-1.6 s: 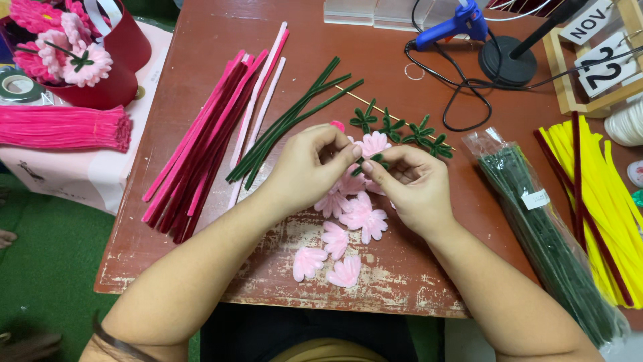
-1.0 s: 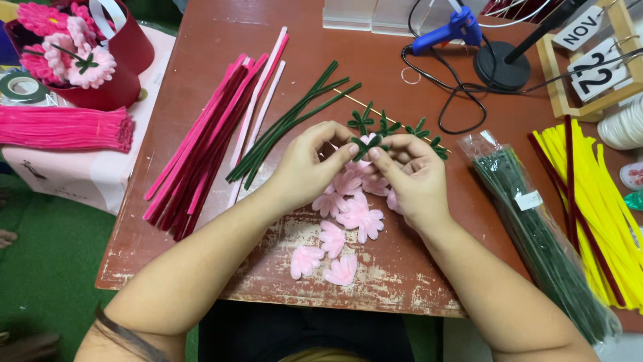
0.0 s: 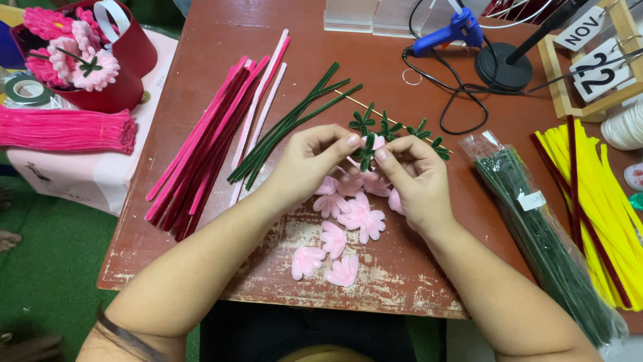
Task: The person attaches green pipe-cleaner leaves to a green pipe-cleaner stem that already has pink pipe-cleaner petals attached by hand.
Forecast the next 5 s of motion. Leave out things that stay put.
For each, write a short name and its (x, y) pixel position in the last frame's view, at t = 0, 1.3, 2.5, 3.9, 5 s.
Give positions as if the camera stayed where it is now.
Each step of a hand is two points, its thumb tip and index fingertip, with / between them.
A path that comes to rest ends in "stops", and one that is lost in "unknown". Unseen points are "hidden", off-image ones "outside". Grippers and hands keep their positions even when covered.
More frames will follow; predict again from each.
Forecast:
green pipe-cleaner leaf cluster: (367, 152) (365, 155) (367, 146) (342, 114) (342, 114)
long green pipe cleaner: (293, 125) (293, 125) (293, 125) (325, 105) (380, 97)
left hand: (357, 136)/(362, 142) (358, 140)/(357, 138) (357, 138)/(358, 128) (320, 110)/(312, 100) (382, 92)/(380, 95)
right hand: (380, 149)/(381, 150) (362, 165)/(381, 143) (373, 151)/(387, 126) (405, 129)/(406, 117) (349, 191)/(338, 166)

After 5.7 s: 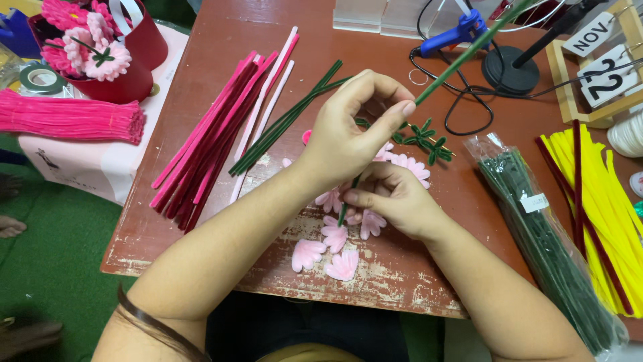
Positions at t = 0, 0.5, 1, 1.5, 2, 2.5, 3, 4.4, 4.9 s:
long green pipe cleaner: (420, 99) (471, 143) (471, 178) (485, 169) (481, 105) (470, 154) (462, 152) (483, 144) (476, 202)
left hand: (407, 105)/(406, 106) (371, 159)/(371, 142) (359, 148)/(362, 143) (360, 151)/(364, 151) (356, 163)/(355, 160) (368, 174)/(366, 162) (363, 168)/(362, 159) (361, 174)/(354, 170) (356, 162)/(343, 166)
right hand: (347, 199)/(347, 192) (397, 137)/(394, 133) (379, 148)/(378, 146) (379, 148)/(377, 150) (366, 162)/(363, 160) (372, 155)/(376, 146) (374, 147)/(374, 151) (369, 157)/(373, 160) (368, 160)/(370, 155)

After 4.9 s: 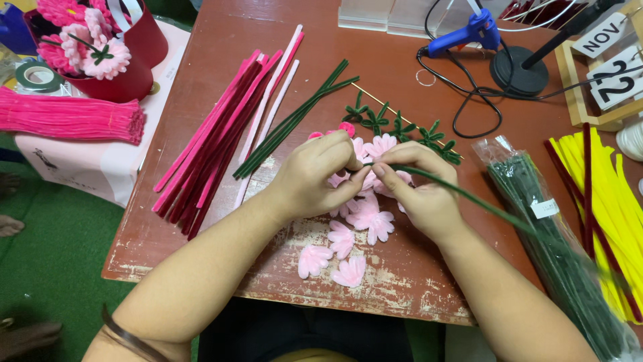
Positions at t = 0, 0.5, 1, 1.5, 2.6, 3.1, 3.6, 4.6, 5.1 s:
long green pipe cleaner: (492, 210) (382, 206) (401, 217) (367, 222) (341, 227) (434, 246) (479, 249) (452, 268) (416, 255)
left hand: (366, 166)/(353, 170) (356, 142)/(346, 151) (361, 148)/(361, 143) (365, 155)/(364, 150) (367, 147)/(378, 129) (365, 164)/(371, 165) (358, 158)/(366, 164) (367, 187)/(366, 187) (372, 176)/(372, 169)
right hand: (377, 164)/(380, 159) (375, 177)/(371, 149) (383, 157)/(389, 153) (372, 163)/(374, 159) (374, 161)/(365, 164) (381, 170)/(370, 177) (387, 169)/(371, 178) (371, 198)/(364, 197) (378, 179)/(371, 175)

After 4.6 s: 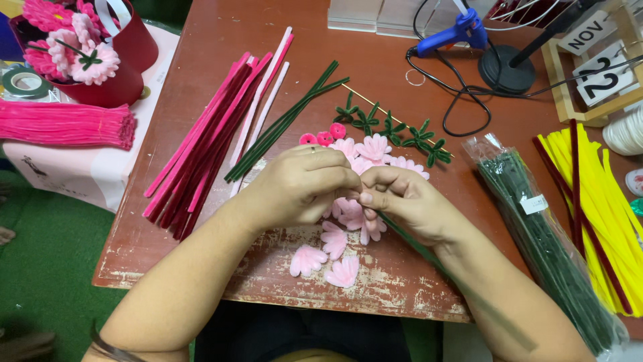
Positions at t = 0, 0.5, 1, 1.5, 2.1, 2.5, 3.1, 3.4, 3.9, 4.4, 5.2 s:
long green pipe cleaner: (442, 267) (406, 255) (454, 256) (405, 256) (401, 240) (395, 233) (397, 232) (394, 191) (393, 180) (393, 186) (400, 178)
left hand: (356, 189)/(355, 189) (361, 178)/(362, 170) (361, 189)/(366, 186) (349, 171)/(348, 175) (350, 159)/(350, 163) (360, 164)/(360, 158) (356, 162)/(356, 157) (352, 158)/(347, 164) (357, 161)/(356, 158) (354, 161)/(356, 162) (353, 161)/(355, 154)
right hand: (361, 200)/(354, 199) (367, 180)/(360, 177) (365, 194)/(358, 197) (360, 180)/(353, 170) (359, 180)/(355, 179) (366, 159)/(371, 160) (361, 177)/(363, 165) (369, 170)/(367, 158) (370, 163)/(370, 158) (366, 168)/(365, 161) (372, 165)/(369, 157)

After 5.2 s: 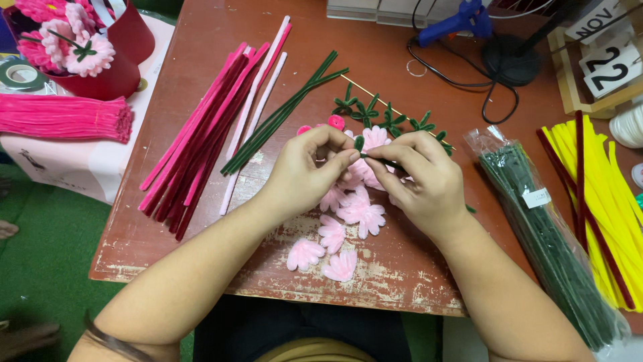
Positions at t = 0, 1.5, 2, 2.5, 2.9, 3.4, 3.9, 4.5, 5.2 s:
long green pipe cleaner: (401, 170) (380, 196) (341, 198) (347, 179) (338, 198) (375, 240) (412, 210) (406, 219) (390, 235)
left hand: (353, 154)/(355, 147) (365, 159)/(361, 155) (365, 157)/(357, 157) (367, 155)/(363, 137) (357, 149)/(352, 163) (363, 169)/(377, 166) (352, 161)/(359, 168) (345, 155)/(358, 162) (346, 165)/(360, 167)
right hand: (372, 157)/(369, 149) (378, 155)/(379, 142) (369, 159)/(372, 152) (379, 149)/(377, 147) (372, 157)/(370, 153) (371, 182)/(358, 176) (382, 168)/(359, 171) (384, 166)/(364, 172) (376, 176)/(365, 186)

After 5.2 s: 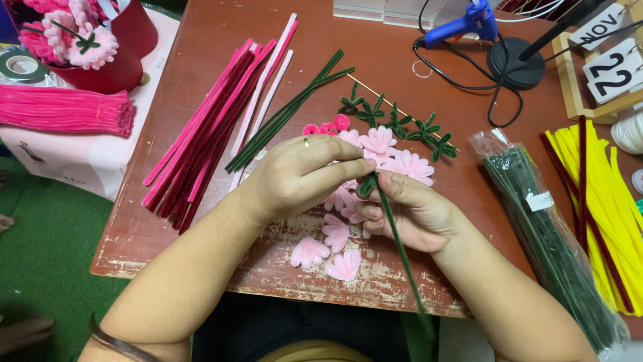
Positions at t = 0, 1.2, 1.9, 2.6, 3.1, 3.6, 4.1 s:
long green pipe cleaner: (396, 236) (390, 243) (393, 225) (372, 194) (394, 207) (388, 208) (382, 202)
left hand: (354, 165)/(368, 168) (361, 189)/(369, 195) (368, 187)/(382, 159) (362, 185)/(359, 190) (357, 165)/(358, 171) (365, 165)/(365, 166) (362, 158)/(363, 157)
right hand: (381, 176)/(370, 186) (375, 206)/(376, 203) (377, 197)/(378, 194) (372, 197)/(374, 193) (370, 182)/(372, 175) (380, 161)/(381, 161) (364, 164)/(372, 153)

